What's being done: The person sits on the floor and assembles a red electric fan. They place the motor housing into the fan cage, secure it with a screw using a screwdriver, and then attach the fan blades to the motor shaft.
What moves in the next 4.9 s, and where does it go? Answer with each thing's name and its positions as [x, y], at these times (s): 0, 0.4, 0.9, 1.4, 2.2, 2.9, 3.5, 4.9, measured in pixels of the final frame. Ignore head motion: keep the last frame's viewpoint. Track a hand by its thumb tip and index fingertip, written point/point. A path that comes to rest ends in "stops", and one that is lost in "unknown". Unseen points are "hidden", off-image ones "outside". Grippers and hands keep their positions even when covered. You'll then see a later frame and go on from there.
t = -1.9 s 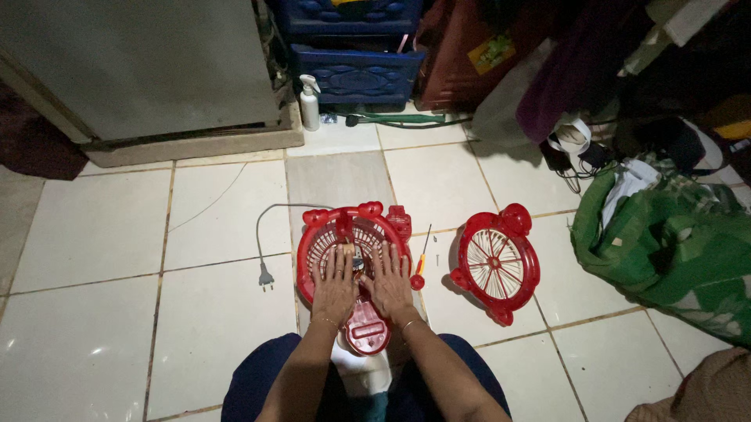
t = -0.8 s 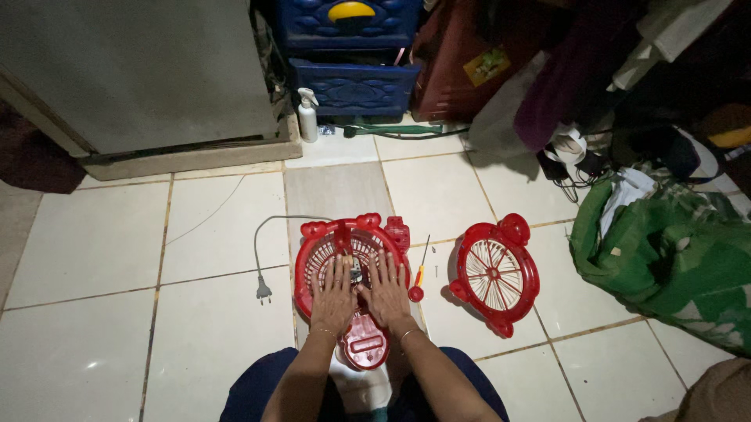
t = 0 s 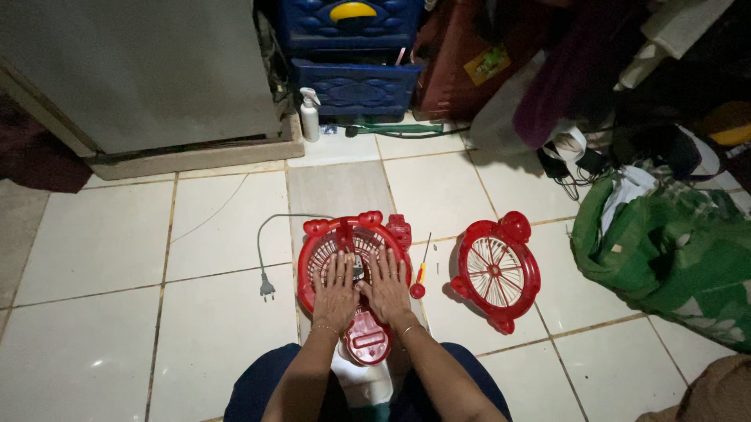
red plastic motor housing cover: [399, 231] [399, 231] [399, 231] [399, 231] [399, 231] [399, 231] [403, 236] [375, 251]
left hand: [358, 284]/[348, 256] [353, 292]/[343, 264] [366, 316]/[345, 284] [368, 334]/[349, 295] [364, 320]/[331, 292] [379, 329]/[354, 289] [381, 321]/[364, 291] [374, 358]/[374, 340]
right hand: [360, 281]/[374, 251] [360, 283]/[373, 253] [365, 285]/[376, 261] [382, 279]/[392, 254] [393, 278]/[394, 256] [395, 266]/[397, 233] [406, 251]/[413, 240] [368, 263]/[391, 237]

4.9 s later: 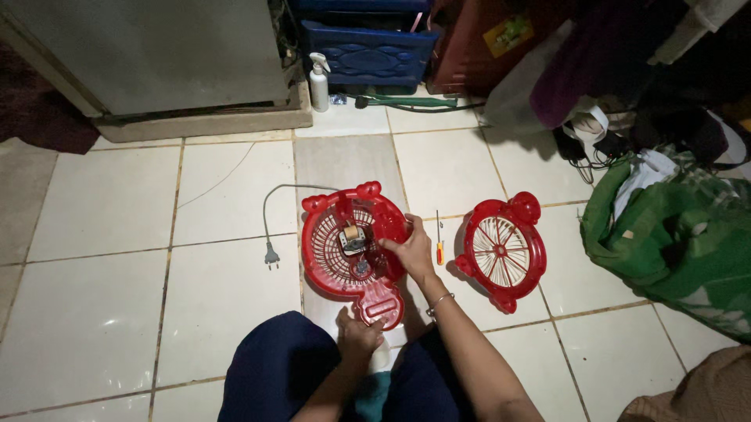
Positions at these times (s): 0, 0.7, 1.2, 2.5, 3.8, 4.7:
red plastic motor housing cover: [391, 229] [383, 229] [378, 236] [368, 233] [365, 253] [359, 217]
left hand: [382, 335]/[382, 317] [361, 328]/[353, 302] [314, 304]/[310, 279] [338, 284]/[325, 268] [329, 272]/[292, 242] [321, 218]/[327, 208]
right hand: [381, 240]/[405, 215] [377, 240]/[394, 220] [378, 246]/[393, 229] [372, 259]/[386, 216] [373, 236]/[381, 238] [392, 219]/[400, 212]

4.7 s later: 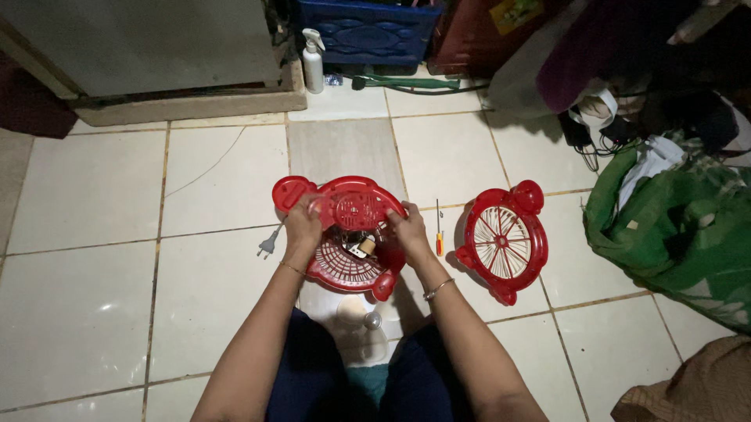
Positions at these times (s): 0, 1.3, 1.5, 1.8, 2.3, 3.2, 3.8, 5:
red plastic motor housing cover: [356, 210] [347, 238] [346, 238] [345, 237] [346, 240] [354, 242] [350, 242] [356, 247]
left hand: [316, 210]/[322, 200] [305, 249]/[286, 239] [308, 253]/[295, 245] [304, 256]/[295, 244] [306, 260]/[297, 248] [310, 261]/[292, 239] [343, 259]/[345, 262] [341, 251]/[341, 246]
right hand: [390, 211]/[399, 204] [350, 259]/[366, 224] [347, 259]/[366, 222] [351, 263]/[365, 224] [355, 265]/[364, 227] [395, 250]/[393, 237] [372, 253]/[368, 229] [372, 249]/[373, 239]

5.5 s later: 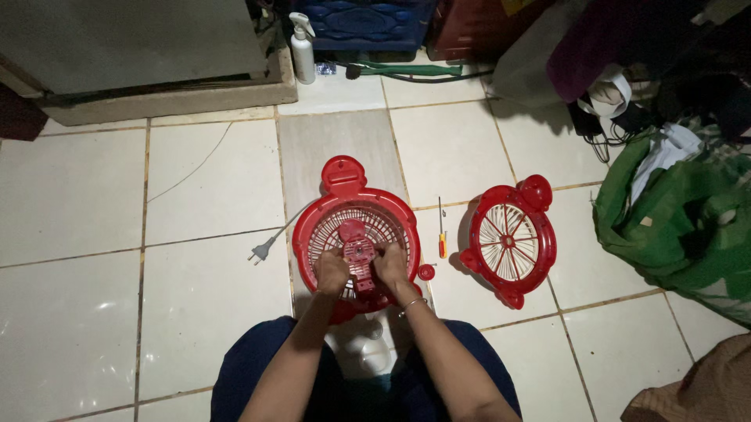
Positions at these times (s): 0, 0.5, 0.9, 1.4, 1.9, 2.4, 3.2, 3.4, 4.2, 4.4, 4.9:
small metal screw: hidden hidden hidden hidden hidden hidden hidden [429, 224] [372, 249] stops
left hand: [347, 258]/[344, 254] [344, 256]/[345, 253] [345, 261]/[344, 254] [360, 271]/[344, 233] [362, 273]/[345, 234] [384, 284]/[371, 258] [371, 271]/[341, 232] [372, 270]/[341, 235] [346, 267]/[343, 258] [344, 266]/[341, 265] [350, 267]/[339, 268]
right hand: [376, 253]/[376, 246] [377, 255]/[377, 250] [379, 257]/[378, 250] [376, 266]/[375, 236] [449, 233]/[451, 225] [447, 229]/[447, 231] [444, 221]/[446, 224] [428, 223]/[424, 219] [383, 257]/[375, 253] [379, 257]/[373, 254] [375, 256]/[373, 255]

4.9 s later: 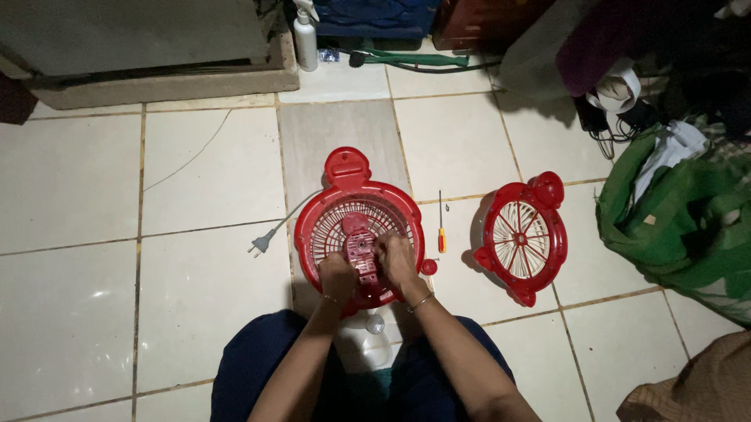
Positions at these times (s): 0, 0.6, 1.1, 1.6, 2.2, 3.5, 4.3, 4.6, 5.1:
screwdriver with yellow and red handle: [441, 229] [441, 229] [441, 229] [447, 220] [441, 211] [399, 244] [392, 245] stops
left hand: [353, 259]/[342, 261] [362, 262]/[352, 233] [367, 260]/[352, 230] [363, 259]/[351, 229] [359, 268]/[348, 232] [362, 260]/[366, 240] [365, 250]/[365, 243] stops
right hand: [381, 249]/[378, 248] [385, 251]/[379, 244] [423, 231]/[418, 222] [440, 237]/[437, 232] [448, 222]/[445, 210] [408, 248]/[403, 234] [403, 254]/[397, 238] stops

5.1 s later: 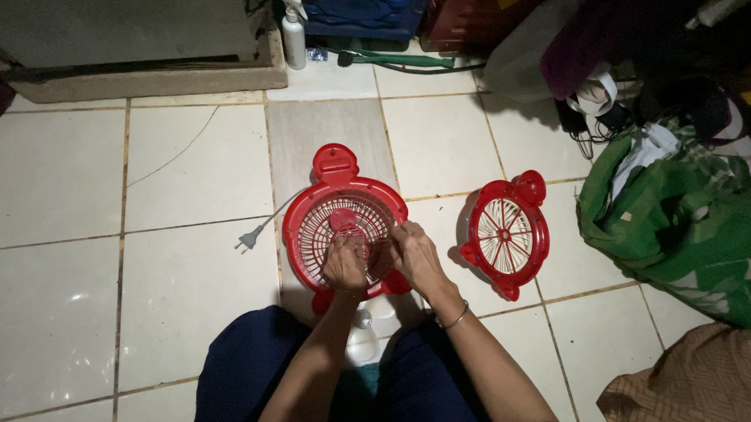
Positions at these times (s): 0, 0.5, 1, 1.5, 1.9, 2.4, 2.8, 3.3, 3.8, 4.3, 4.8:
right hand: [396, 247]/[391, 235] [394, 248]/[390, 234] [385, 244]/[382, 230] [385, 234]/[387, 232] [383, 242]/[381, 233] [383, 247]/[386, 236] [382, 242]/[392, 229] [384, 241]/[389, 233] [387, 250]/[387, 238] [383, 242]/[392, 237] [383, 244]/[391, 235]

